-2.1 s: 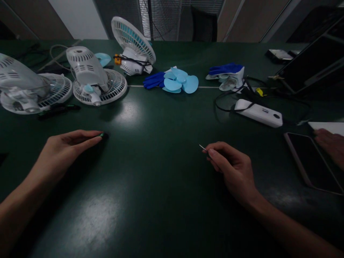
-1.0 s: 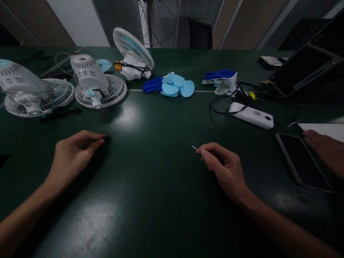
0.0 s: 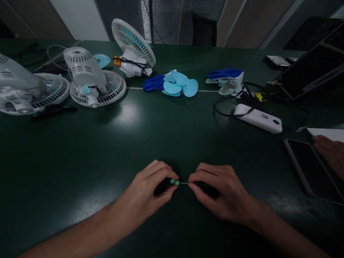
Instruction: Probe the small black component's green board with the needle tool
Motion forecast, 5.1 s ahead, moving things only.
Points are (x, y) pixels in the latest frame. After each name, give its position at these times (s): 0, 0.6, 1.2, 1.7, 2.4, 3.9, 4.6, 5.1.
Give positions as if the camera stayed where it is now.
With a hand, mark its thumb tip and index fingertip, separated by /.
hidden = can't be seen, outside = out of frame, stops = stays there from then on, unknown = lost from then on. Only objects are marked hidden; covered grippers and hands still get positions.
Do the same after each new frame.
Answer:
needle tool with black handle: (198, 184) (205, 174) (205, 174) (205, 175) (203, 175) stops
small black component: (174, 182) (162, 190) (103, 136) (102, 136) (102, 136) (102, 136) (100, 138) (113, 140)
tiny green circuit board: (175, 182) hidden hidden hidden (92, 135) (100, 134) (97, 136) (131, 153)
left hand: (175, 188)/(180, 183) (151, 194)/(164, 188) (101, 144)/(102, 134) (87, 149)/(85, 146) (92, 142)/(91, 133) (99, 140)/(97, 133) (99, 138)/(95, 135) (111, 148)/(113, 140)
right hand: (192, 187)/(189, 188) (198, 176)/(195, 176) (198, 176)/(195, 177) (198, 177)/(195, 178) (197, 178)/(193, 178) (196, 178)/(192, 179) stops

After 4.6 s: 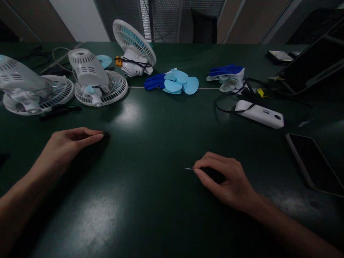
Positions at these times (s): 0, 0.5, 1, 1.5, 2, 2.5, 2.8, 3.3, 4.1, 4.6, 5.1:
small black component: (105, 135) (117, 137) (176, 168) (175, 169) (180, 170) (137, 153) (112, 137) stops
tiny green circuit board: (102, 133) (134, 149) (176, 169) (177, 168) hidden hidden hidden hidden (104, 131) stops
left hand: (104, 135)/(100, 133) (116, 144)/(117, 137) (174, 175)/(184, 162) (174, 172)/(177, 167) (176, 174)/(180, 169) (130, 159)/(137, 151) (108, 142)/(110, 134) (97, 141)/(97, 136) (104, 137)/(101, 128) (105, 136)/(104, 129) (107, 138)/(107, 131)

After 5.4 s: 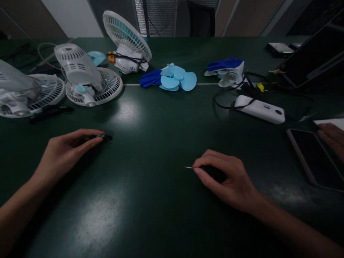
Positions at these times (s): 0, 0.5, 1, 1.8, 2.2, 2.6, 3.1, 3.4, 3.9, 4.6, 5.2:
needle tool with black handle: (204, 168) (204, 169) (205, 170) (201, 173) (199, 176) (203, 174) stops
small black component: (106, 137) (106, 137) (105, 137) (173, 174) (173, 174) (175, 175) (159, 173) (102, 135) stops
tiny green circuit board: (102, 135) (103, 135) (127, 148) (173, 173) (173, 174) hidden hidden hidden hidden (80, 127) (81, 127)
left hand: (102, 140)/(101, 133) (102, 142)/(103, 133) (104, 141)/(100, 136) (174, 179)/(179, 173) (174, 179)/(178, 174) (175, 180)/(180, 175) (149, 175)/(162, 170) (100, 141)/(103, 134) (93, 150)/(93, 133) (79, 132)/(75, 126) (77, 133)/(76, 126)
right hand: (198, 171)/(194, 171) (198, 172)/(194, 172) (197, 172)/(193, 172) (197, 175)/(193, 175) (196, 178)/(193, 178) (198, 178)/(192, 177) (199, 175)/(194, 175) stops

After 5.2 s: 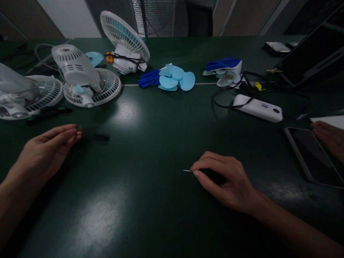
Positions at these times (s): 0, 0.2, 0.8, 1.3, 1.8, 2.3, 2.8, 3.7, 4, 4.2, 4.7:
small black component: (102, 138) (102, 138) (102, 138) (102, 138) (102, 138) (102, 137) (101, 138) (122, 101) (122, 101) (122, 101) (120, 109)
tiny green circuit board: (80, 128) (81, 129) (97, 133) (99, 135) (99, 136) (98, 137) (97, 137) hidden hidden hidden hidden
left hand: (76, 134)/(75, 127) (77, 136)/(75, 127) (95, 139)/(95, 130) (99, 140)/(98, 132) (98, 141)/(97, 133) (98, 141)/(95, 134) (98, 142)/(95, 137) (94, 146)/(93, 147) (99, 141)/(99, 133) (102, 134)/(103, 127) (116, 112)/(122, 106)

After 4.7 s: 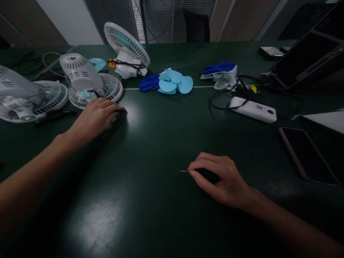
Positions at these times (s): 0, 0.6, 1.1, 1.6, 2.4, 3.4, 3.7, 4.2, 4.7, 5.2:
small black component: (122, 112) (100, 125) (99, 130) (100, 129) (100, 129) (100, 129) (101, 128) (101, 128) (169, 166) (173, 169)
tiny green circuit board: hidden (105, 136) (105, 136) (86, 126) hidden hidden (99, 126) (126, 142) (166, 165) (173, 169)
left hand: (119, 114)/(124, 109) (102, 130)/(98, 119) (99, 142)/(103, 137) (84, 130)/(81, 124) (95, 132)/(94, 124) unknown

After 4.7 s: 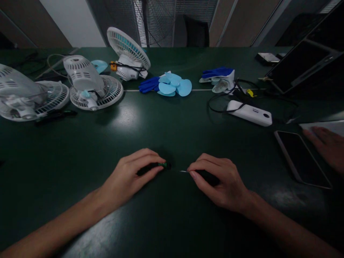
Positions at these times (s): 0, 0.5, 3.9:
needle tool with black handle: (199, 172) (196, 171) (198, 161)
small black component: (166, 166) (169, 168) (76, 132)
tiny green circuit board: (163, 165) (169, 169) (154, 172)
left hand: (158, 169)/(165, 162) (168, 176)/(173, 168) unknown
right hand: (194, 174)/(189, 174) (192, 173)/(188, 172) (194, 162)/(190, 164)

